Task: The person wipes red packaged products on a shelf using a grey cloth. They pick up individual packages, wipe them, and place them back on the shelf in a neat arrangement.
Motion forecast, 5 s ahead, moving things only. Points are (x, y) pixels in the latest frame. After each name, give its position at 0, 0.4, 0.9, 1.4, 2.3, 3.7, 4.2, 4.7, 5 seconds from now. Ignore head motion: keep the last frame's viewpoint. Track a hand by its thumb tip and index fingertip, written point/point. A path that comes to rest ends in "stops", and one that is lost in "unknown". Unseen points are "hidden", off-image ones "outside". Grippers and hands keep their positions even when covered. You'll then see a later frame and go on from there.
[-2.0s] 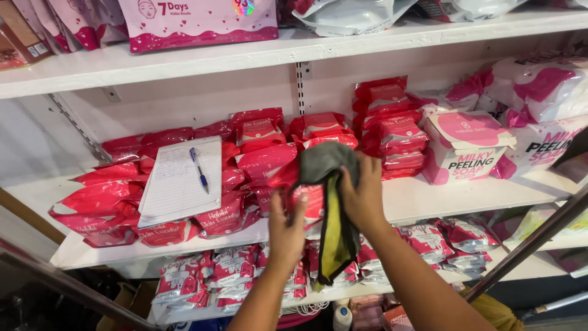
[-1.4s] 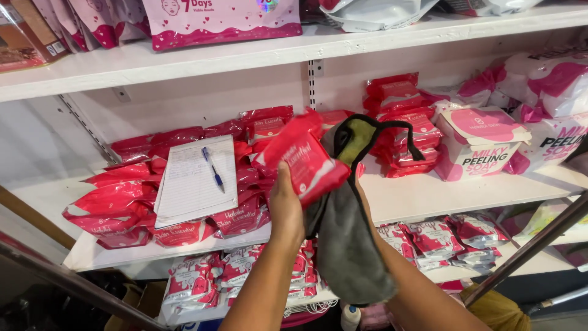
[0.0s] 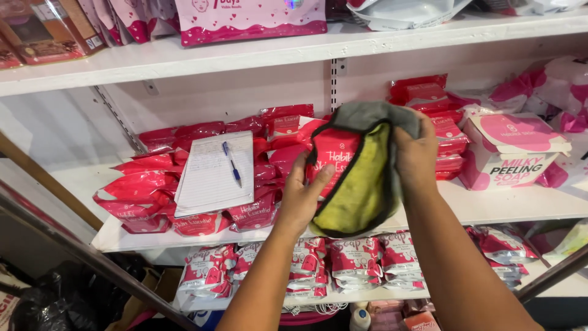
grey and yellow cloth: (367, 165) (388, 177) (332, 159) (319, 173) (301, 189) (283, 168) stops
red soap packet: (333, 156) (340, 149) (310, 160) (286, 153) (239, 140) (462, 162) (459, 177) (443, 189) (442, 188)
left hand: (329, 167)/(318, 148) (318, 153)/(328, 149) (301, 149)/(324, 143) (294, 157)/(312, 148) (227, 146)/(225, 144) (470, 203)/(436, 168) (460, 209)/(442, 186) (439, 210)/(419, 187) (439, 209)/(418, 184)
right hand: (392, 126)/(399, 111) (386, 126)/(377, 106) (341, 150)/(368, 118) (309, 176)/(356, 121) (289, 145)/(293, 132) (493, 160)/(490, 149) (486, 206)/(480, 168) (457, 212)/(458, 186) (456, 208)/(456, 183)

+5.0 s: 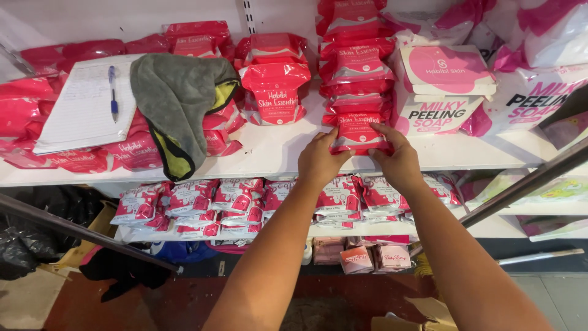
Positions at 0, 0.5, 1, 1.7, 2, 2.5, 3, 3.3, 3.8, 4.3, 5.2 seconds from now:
grey and yellow cloth: (180, 101) (180, 101) (180, 101) (180, 101) (180, 101) (180, 101) (180, 101) (180, 101) (184, 99) (173, 97) (241, 139)
red soap packet: (358, 131) (360, 136) (359, 136) (355, 149) stops
pinkish-red soap packet: (219, 144) (219, 144) (219, 144) (219, 144) (219, 144) hidden hidden hidden hidden hidden (194, 153)
left hand: (352, 153)/(336, 124) (359, 160)/(326, 120) (351, 159)/(347, 128) (333, 157)/(320, 128) (291, 162)/(274, 125) (163, 151)/(99, 97) (111, 126)/(54, 74) (125, 124)/(88, 76) (137, 102)/(105, 81) (102, 59)/(102, 57) (183, 147)/(193, 123)
right hand: (370, 153)/(373, 125) (365, 156)/(379, 123) (371, 148)/(372, 131) (371, 156)/(379, 131) (337, 163)/(346, 129) (194, 161)/(174, 120) (123, 138)/(107, 96) (125, 135)/(124, 89) (149, 139)/(155, 117) (118, 109)/(108, 46) (207, 135)/(220, 108)

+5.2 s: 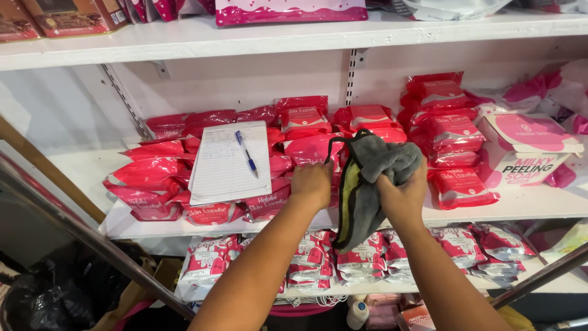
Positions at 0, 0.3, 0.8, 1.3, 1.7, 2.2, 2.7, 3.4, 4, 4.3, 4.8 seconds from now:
grey and yellow cloth: (372, 179) (390, 182) (375, 202) (386, 182) (340, 181) (393, 191) (354, 200) (406, 164) (373, 172) (350, 163) (366, 160)
pinkish-red soap packet: (333, 191) (349, 177) (350, 173) (329, 168) (341, 171) (357, 175) (316, 157) (355, 183) (311, 140) (311, 148) (310, 163)
left hand: (323, 186)/(328, 167) (334, 186)/(344, 157) (356, 176)/(354, 158) (328, 169)/(324, 165) (319, 178)/(337, 169) (342, 165)/(353, 178) (317, 160)/(300, 159) (347, 181)/(338, 159) (291, 141)/(287, 139) (317, 157)/(331, 167) (310, 160)/(291, 155)
right hand: (379, 172)/(394, 152) (408, 172)/(424, 151) (380, 188)/(385, 159) (397, 174)/(403, 156) (321, 218)/(319, 180) (404, 160)/(392, 154) (365, 176)/(361, 168) (404, 142)/(402, 134) (392, 150)/(387, 134) (337, 174)/(363, 149) (360, 149)/(378, 130)

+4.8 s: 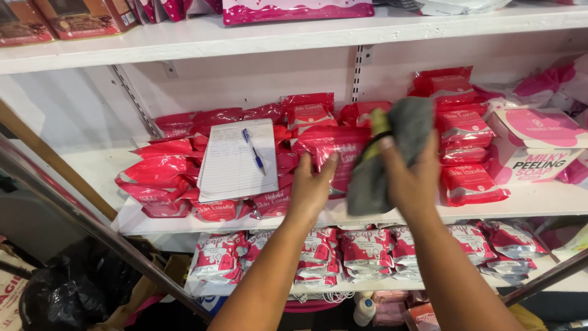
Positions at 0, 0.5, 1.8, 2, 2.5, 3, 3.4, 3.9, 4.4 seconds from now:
grey and yellow cloth: (388, 154) (366, 153) (304, 149) stops
pinkish-red soap packet: (333, 158) (267, 127) (300, 143) (325, 141) (453, 142) (496, 157) (483, 161) (490, 165) (481, 164)
left hand: (333, 155)/(313, 151) (250, 127)/(252, 121) (282, 143)/(284, 133) (312, 144)/(304, 139) (467, 183)/(442, 144) (517, 189)/(494, 170) (501, 190)/(478, 173) (511, 188)/(513, 166) (492, 185)/(493, 163)
right hand: (386, 143)/(404, 125) (372, 133)/(384, 123) (318, 149)/(321, 126) (348, 154)/(350, 131) (499, 157)/(498, 133) (533, 191)/(543, 151) (518, 189)/(527, 159) (518, 188)/(516, 164) (511, 189)/(508, 163)

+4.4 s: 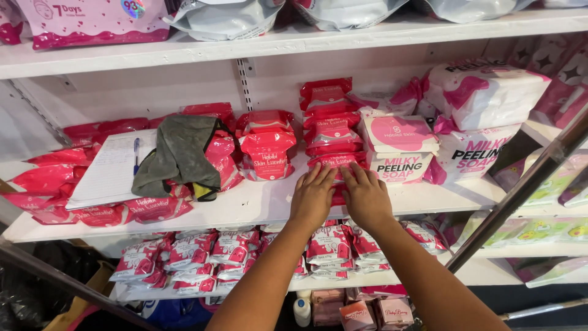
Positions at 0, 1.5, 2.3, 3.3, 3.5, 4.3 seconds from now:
left hand: (332, 189)/(334, 168) (336, 187)/(324, 157) (267, 185)/(247, 147) (232, 187)/(205, 155) (241, 185)/(218, 156) (265, 188)/(246, 159)
right hand: (347, 192)/(344, 168) (342, 197)/(344, 166) (280, 183)/(276, 145) (232, 182)/(230, 146) (246, 186)/(246, 151) (265, 186)/(273, 151)

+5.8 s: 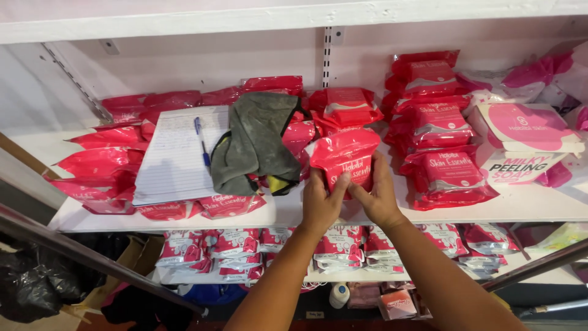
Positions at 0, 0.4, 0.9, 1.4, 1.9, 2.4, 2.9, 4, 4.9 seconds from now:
grey and yellow cloth: (255, 143) (255, 143) (263, 131) (244, 147) (366, 187) (356, 190) (351, 182) (283, 182) (311, 195)
red soap packet: (345, 161) (248, 130) (199, 144) (255, 156) (315, 169) (326, 157) (309, 180) hidden (288, 165)
left hand: (347, 176)/(329, 160) (235, 132)/(241, 128) (177, 140)/(191, 140) (265, 169)/(260, 146) (293, 167)/(305, 168) (339, 173)/(300, 147) (298, 171)/(329, 175) (252, 163)/(284, 153) (275, 170)/(273, 147)
right hand: (348, 184)/(364, 151) (311, 125)/(303, 120) (258, 135)/(274, 106) (259, 184)/(250, 141) (381, 157)/(373, 152) (352, 172)/(351, 158) (346, 156)/(344, 146) (286, 200)/(298, 164) (325, 159)/(326, 147)

